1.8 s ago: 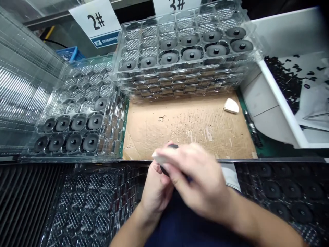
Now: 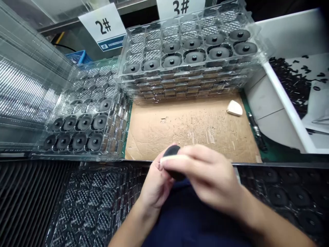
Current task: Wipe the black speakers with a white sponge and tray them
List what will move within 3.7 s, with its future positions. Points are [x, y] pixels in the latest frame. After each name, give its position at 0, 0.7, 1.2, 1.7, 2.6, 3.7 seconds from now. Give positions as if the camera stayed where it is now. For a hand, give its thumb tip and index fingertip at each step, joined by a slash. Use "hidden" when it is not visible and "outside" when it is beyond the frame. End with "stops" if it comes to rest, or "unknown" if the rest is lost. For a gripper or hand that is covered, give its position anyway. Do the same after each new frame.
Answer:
black oval speaker: hidden [166, 157] [158, 161] [174, 170] [181, 182] [86, 106]
white wedge sponge: [164, 165] [165, 168] [197, 139] stops
right hand: [192, 160]/[173, 161] [173, 164]/[162, 161] [195, 143]/[191, 134] [191, 154]/[188, 147] [190, 191]/[188, 179] [198, 124]/[195, 124]

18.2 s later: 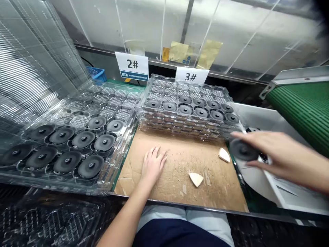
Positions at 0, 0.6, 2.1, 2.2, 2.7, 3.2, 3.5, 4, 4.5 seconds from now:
black oval speaker: [243, 150] [224, 184] [219, 185] stops
left hand: [166, 158]/[167, 151] [153, 191]/[158, 181] [158, 174]/[164, 169] [158, 174]/[164, 169] [157, 177]/[166, 174] stops
right hand: [242, 154]/[236, 133] [220, 187]/[227, 173] [213, 188]/[223, 179] stops

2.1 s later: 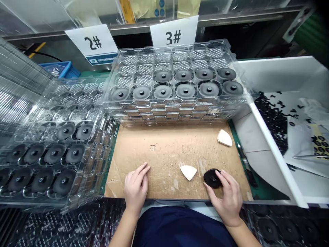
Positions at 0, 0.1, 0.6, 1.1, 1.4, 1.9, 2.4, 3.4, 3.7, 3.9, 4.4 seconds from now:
left hand: [144, 174]/[150, 167] [144, 175]/[150, 168] [143, 178]/[151, 174] [143, 179]/[150, 177] [143, 178]/[150, 175] [144, 177]/[151, 174] [143, 178]/[150, 175] [144, 177]/[150, 174] stops

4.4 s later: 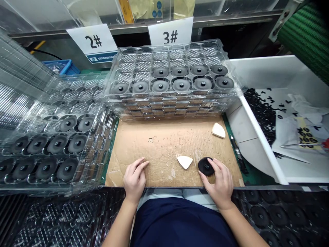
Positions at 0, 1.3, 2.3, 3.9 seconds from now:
white wedge sponge: [185, 162] [185, 162] [169, 168] [172, 190]
black oval speaker: [207, 166] [157, 201] [141, 189] [180, 220]
left hand: [141, 168]/[149, 162] [149, 218]/[157, 180] [132, 197]/[144, 175] [177, 233]/[182, 191]
right hand: [202, 170]/[209, 159] [152, 220]/[159, 178] [163, 177]/[161, 168] [188, 202]/[172, 195]

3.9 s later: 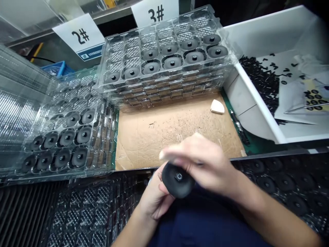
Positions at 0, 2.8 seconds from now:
white wedge sponge: [167, 154] [171, 148]
black oval speaker: [177, 178] [162, 178]
left hand: [172, 185]/[179, 159] [156, 191]/[164, 159]

